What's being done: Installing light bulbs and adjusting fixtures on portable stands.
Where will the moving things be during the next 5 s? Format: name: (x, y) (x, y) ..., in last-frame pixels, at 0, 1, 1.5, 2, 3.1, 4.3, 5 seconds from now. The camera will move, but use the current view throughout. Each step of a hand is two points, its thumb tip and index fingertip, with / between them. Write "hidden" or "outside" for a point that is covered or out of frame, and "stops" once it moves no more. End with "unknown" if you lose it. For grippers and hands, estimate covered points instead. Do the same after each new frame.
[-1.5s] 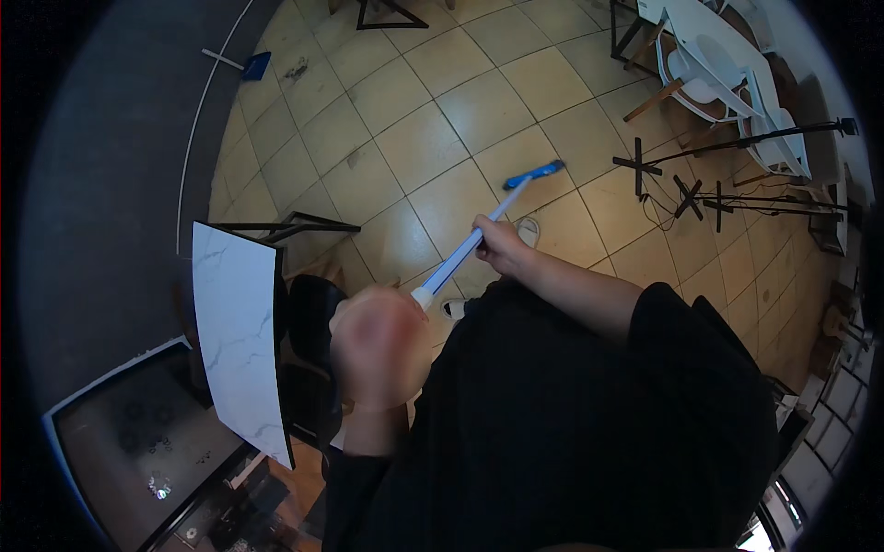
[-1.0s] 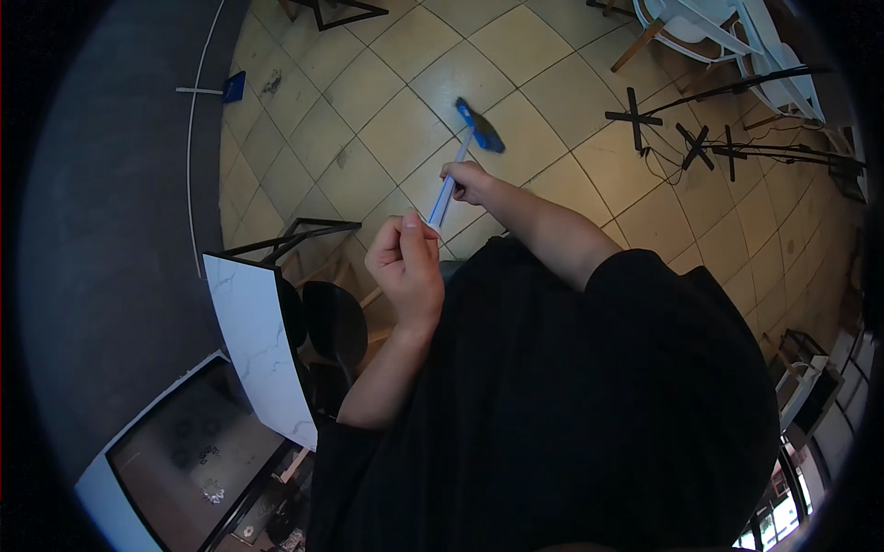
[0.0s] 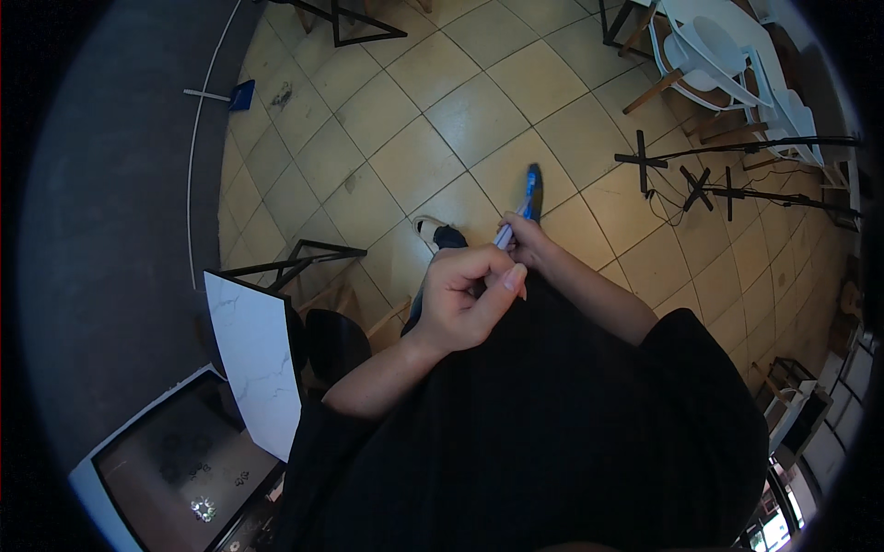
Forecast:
blue broom with long handle: (511, 230) (287, 150) (291, 117) (408, 73) (255, 37) (253, 46) (407, 2)
left hand: (512, 272)/(510, 291) (254, 192)/(252, 199) (206, 194)/(207, 190) (316, 34)/(329, 45) (184, 29)/(194, 32) (217, 36)/(220, 36) outside
right hand: (500, 221)/(503, 225) (334, 166)/(337, 170) (353, 120)/(355, 126) (443, 103)/(445, 106) (303, 65)/(305, 66) (284, 69)/(286, 72) (414, 37)/(410, 42)

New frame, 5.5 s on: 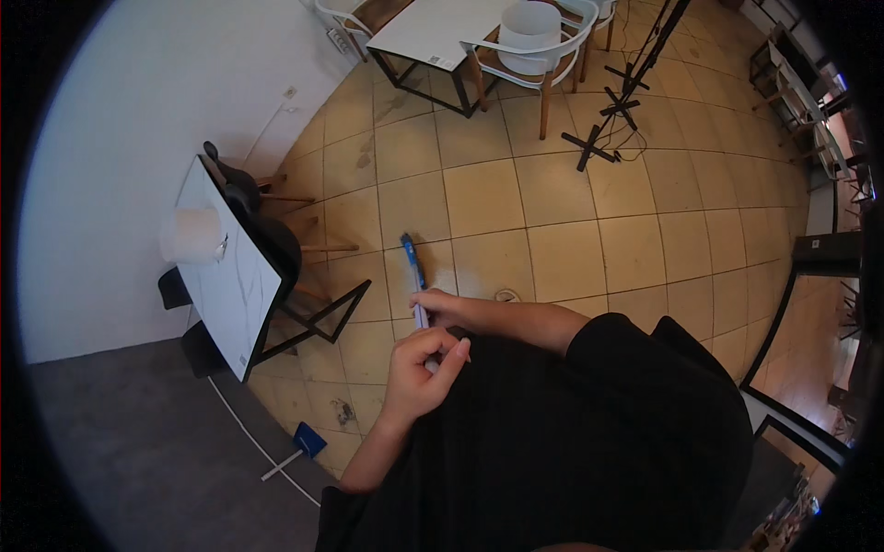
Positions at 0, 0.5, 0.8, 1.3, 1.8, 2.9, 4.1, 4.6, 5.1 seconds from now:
blue broom with long handle: (418, 297) (428, 280) (399, 277) (260, 277) (265, 262) (250, 129) (248, 55) (263, 56) (263, 56)
left hand: (464, 346)/(460, 359) (306, 314)/(319, 331) (268, 282)/(285, 308) (170, 262)/(186, 278) (157, 266)/(169, 275) (155, 128)/(171, 130) (192, 34)/(197, 40) (221, 23)/(222, 29) (233, 26)/(228, 24)
right hand: (409, 302)/(416, 307) (405, 280)/(411, 287) (374, 279)/(380, 286) (411, 255)/(420, 256) (517, 299)/(527, 293) (335, 159)/(351, 132) (204, 46)/(208, 34) outside (250, 2)/(256, 4)

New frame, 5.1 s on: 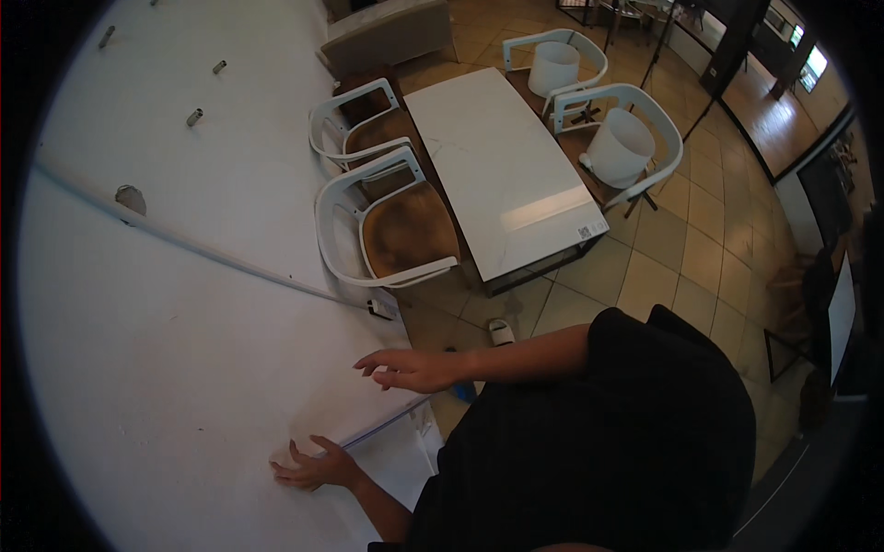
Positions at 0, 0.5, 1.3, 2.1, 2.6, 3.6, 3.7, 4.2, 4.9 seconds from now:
white light bulb: (655, 534) (655, 534) (655, 534) (655, 534) (655, 534) (655, 534) (655, 534) (664, 527) (789, 411)
bunch of thin black metal brackets: (645, 525) (645, 525) (645, 525) (645, 525) (645, 525) hidden hidden hidden (747, 412)
left hand: (308, 440)/(292, 445) (350, 454)/(321, 451) (547, 437)/(601, 438) (740, 446)/(725, 445) (709, 494)/(692, 490) (677, 425)/(667, 429) (676, 423)/(666, 426) (690, 409)/(679, 415) (762, 369)/(751, 376)
right hand: (378, 377)/(362, 368) (481, 431)/(469, 415) (623, 448)/(554, 482) (733, 451)/(724, 426) (688, 505)/(684, 505) (640, 522)/(634, 523) (641, 522)/(635, 523) (640, 522)/(637, 524) (748, 412)/(745, 410)

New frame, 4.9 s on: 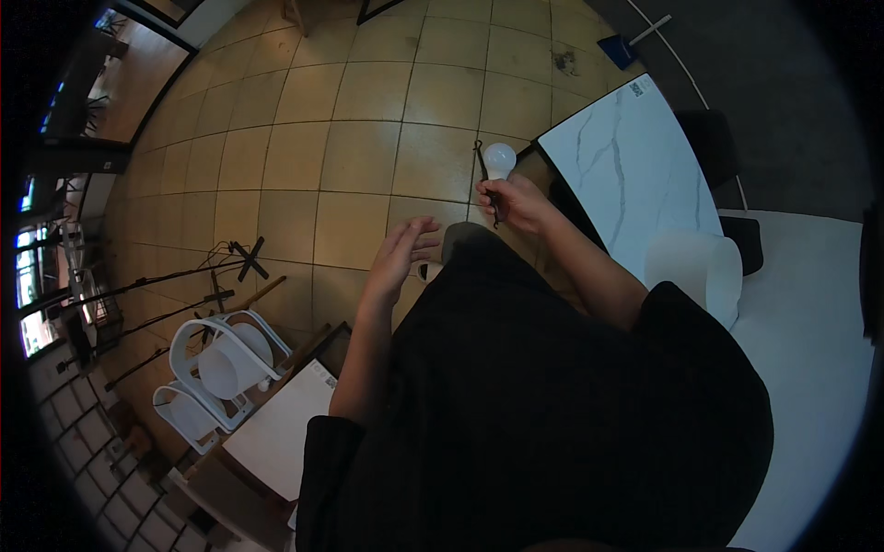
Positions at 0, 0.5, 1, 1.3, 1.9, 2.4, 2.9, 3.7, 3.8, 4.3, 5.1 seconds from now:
white light bulb: (499, 161) (266, 88) (140, 91) (94, 143) (73, 166) (54, 173) (51, 227) (47, 270) (45, 272) (48, 293) (58, 385)
bunch of thin black metal brackets: (488, 182) (337, 165) (214, 150) (170, 172) (146, 170) (99, 182) (78, 226) (74, 267) (74, 268) (82, 290) (90, 308)
left hand: (414, 220)/(429, 219) (323, 153)/(338, 155) (204, 147)/(216, 140) (164, 175)/(174, 167) (141, 168)/(146, 161) (98, 179)/(101, 174) (79, 212)/(79, 219) (71, 253)/(75, 266) (70, 255)/(74, 269) (76, 288)/(81, 293) (83, 310)/(87, 314)
right hand: (487, 184)/(485, 187) (337, 165)/(338, 170) (221, 135)/(218, 136) (178, 158)/(179, 163) (145, 141)/(147, 143) (99, 165)/(102, 170) (81, 207)/(86, 208) (73, 254)/(76, 265) (71, 256)/(75, 270) (74, 280)/(79, 300) unknown

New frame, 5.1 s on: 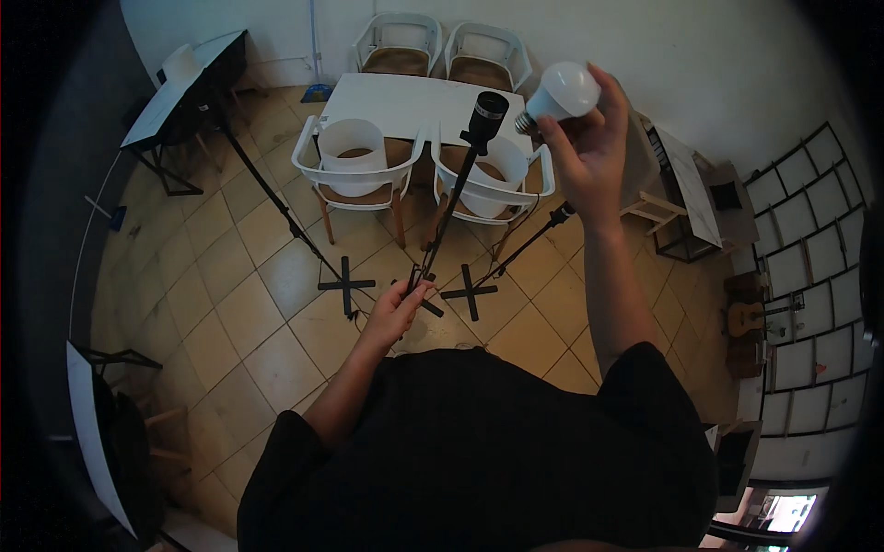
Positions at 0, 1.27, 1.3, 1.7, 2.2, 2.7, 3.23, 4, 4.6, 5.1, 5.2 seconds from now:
white light bulb: (564, 92) (512, 71) (513, 70) (516, 70) (527, 72) (523, 78) (516, 84) (517, 76) (510, 75) (499, 72) (499, 72)
bunch of thin black metal brackets: (412, 287) (426, 116) (430, 103) (473, 78) (484, 87) (484, 92) hidden hidden hidden hidden hidden
left hand: (423, 289)/(432, 286) (466, 154)/(428, 109) (477, 145)/(439, 102) (513, 115)/(493, 102) (519, 120)/(499, 110) (520, 125)/(499, 114) (516, 127)/(497, 118) (510, 123)/(494, 118) (500, 122)/(485, 107) (496, 118)/(478, 113) (497, 117)/(479, 113)
right hand: (543, 125)/(591, 73) (529, 79)/(498, 57) (531, 79)/(497, 56) (515, 71)/(499, 51) (532, 84)/(506, 50) (522, 76)/(527, 56) (516, 88)/(528, 61) (518, 91)/(496, 56) (517, 92)/(496, 59) (513, 88)/(479, 56) (510, 88)/(480, 56)

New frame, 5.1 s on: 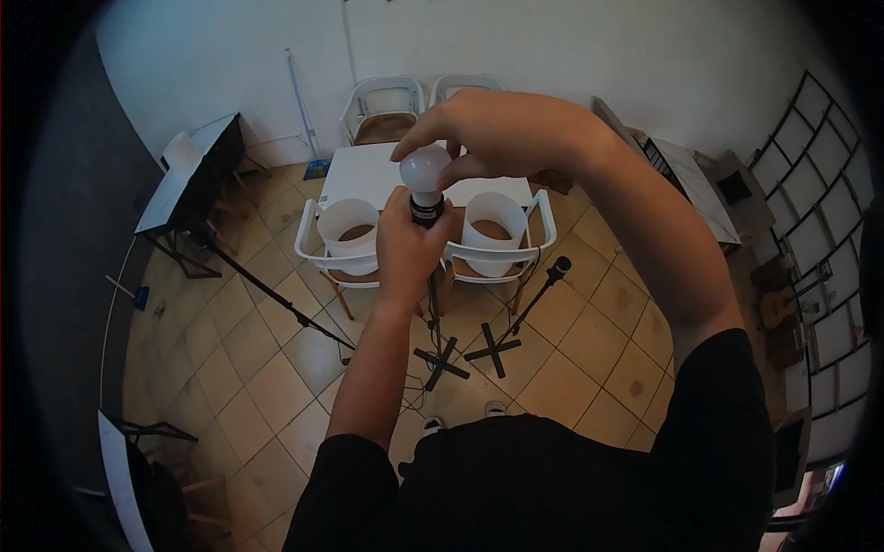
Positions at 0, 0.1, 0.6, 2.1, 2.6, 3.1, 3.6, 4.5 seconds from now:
bunch of thin black metal brackets: hidden hidden hidden hidden hidden (388, 195) (437, 373) (421, 412)
left hand: (450, 206)/(433, 203) (451, 206)/(434, 204) (451, 204)/(435, 204) (462, 195)/(440, 194) (451, 196)/(428, 194) (456, 224)/(406, 206) (449, 385)/(447, 371) (419, 411)/(422, 397)
right hand: (446, 182)/(405, 154) (444, 183)/(408, 154) (443, 183)/(411, 153) (430, 169)/(443, 140) (452, 186)/(461, 129) (601, 368)/(602, 357) (565, 379)/(559, 364) (442, 383)/(437, 382)

